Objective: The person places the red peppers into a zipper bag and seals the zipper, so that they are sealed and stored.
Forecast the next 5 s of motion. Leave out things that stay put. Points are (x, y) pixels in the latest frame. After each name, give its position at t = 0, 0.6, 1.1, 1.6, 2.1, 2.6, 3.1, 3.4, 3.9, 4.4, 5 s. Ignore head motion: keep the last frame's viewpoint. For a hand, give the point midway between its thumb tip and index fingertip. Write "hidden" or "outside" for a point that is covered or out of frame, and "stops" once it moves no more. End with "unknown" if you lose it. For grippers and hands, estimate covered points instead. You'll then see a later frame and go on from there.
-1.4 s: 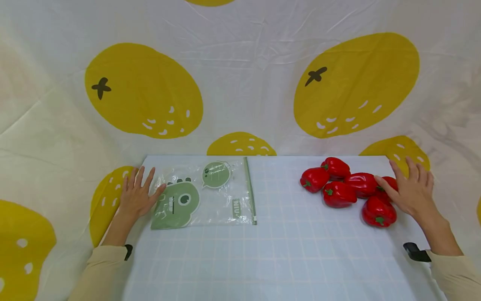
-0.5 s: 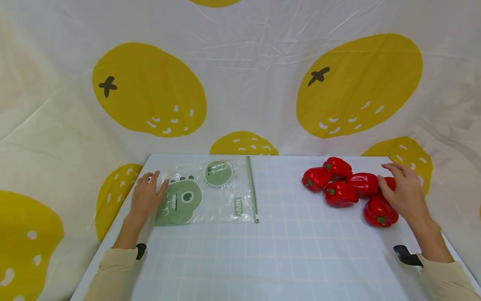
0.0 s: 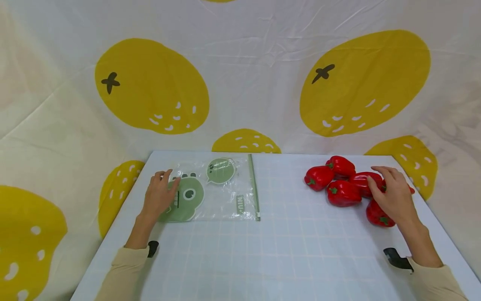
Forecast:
left hand: (171, 176) (189, 176) (205, 175) (220, 173) (230, 173) (240, 177) (250, 181) (254, 183) (255, 186) (251, 187) (251, 189)
right hand: (373, 176) (353, 176) (336, 176) (320, 177) (304, 176) (291, 177) (281, 179) (277, 181) (275, 182) (276, 184) (272, 187)

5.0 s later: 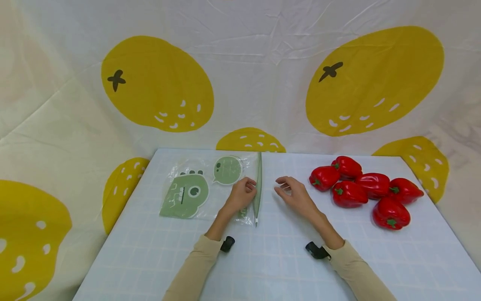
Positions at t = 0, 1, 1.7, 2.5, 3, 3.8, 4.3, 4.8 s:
clear zipper bag with green cartoon print: (214, 187) (218, 190) (221, 188) (224, 187) (222, 186) stops
right hand: (276, 187) (265, 192) (270, 196) (272, 197) (272, 195) (302, 179) (316, 179) (321, 181)

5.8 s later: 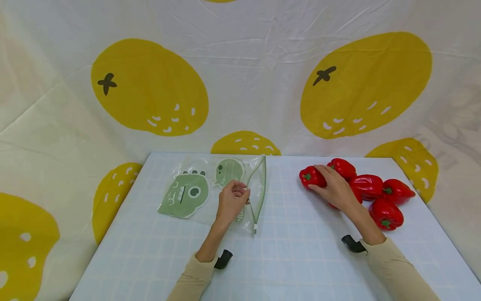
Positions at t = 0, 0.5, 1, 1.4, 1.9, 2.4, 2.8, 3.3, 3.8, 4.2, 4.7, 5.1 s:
red bell pepper: (313, 178) (304, 177) (292, 178) (279, 181) (266, 183) (262, 187) (263, 186) (260, 186) (255, 183) (251, 182) (246, 180) (243, 178)
left hand: (247, 191) (247, 191) (247, 191) (248, 191) (248, 190) (252, 193) (255, 202) (250, 200) (254, 199) stops
right hand: (314, 179) (308, 175) (297, 175) (284, 177) (273, 179) (268, 182) (268, 181) (267, 181) (264, 181) (261, 180) stops

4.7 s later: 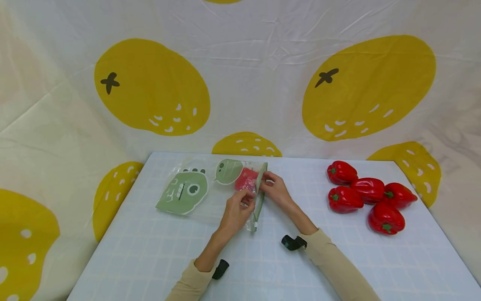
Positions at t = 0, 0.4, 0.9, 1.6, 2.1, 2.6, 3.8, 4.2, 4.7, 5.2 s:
right hand: (258, 179) (257, 180) (256, 180) (270, 180) (285, 182) (301, 183) (337, 196) (340, 202) (344, 201) (345, 200)

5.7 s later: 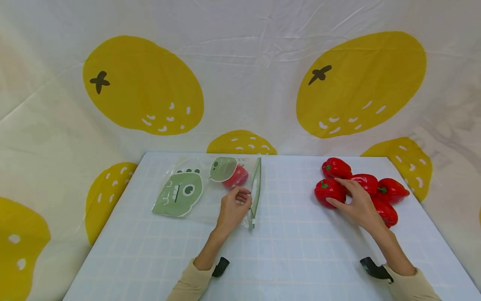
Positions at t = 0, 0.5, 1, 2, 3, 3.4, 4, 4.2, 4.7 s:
red bell pepper: (331, 192) (319, 188) (307, 185) (280, 181) (262, 180) (257, 180) (253, 179) (251, 178) (245, 177)
right hand: (334, 192) (325, 185) (316, 180) (288, 176) (266, 176) (262, 175) (259, 175) stops

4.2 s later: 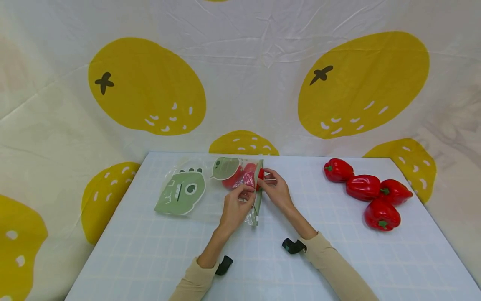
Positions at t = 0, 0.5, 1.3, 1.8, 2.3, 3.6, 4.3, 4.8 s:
red bell pepper: (253, 178) (247, 177) (241, 176) (236, 175) stops
right hand: (260, 175) (258, 175) (253, 176) (251, 175) (254, 177) (290, 166) (314, 162) (328, 161)

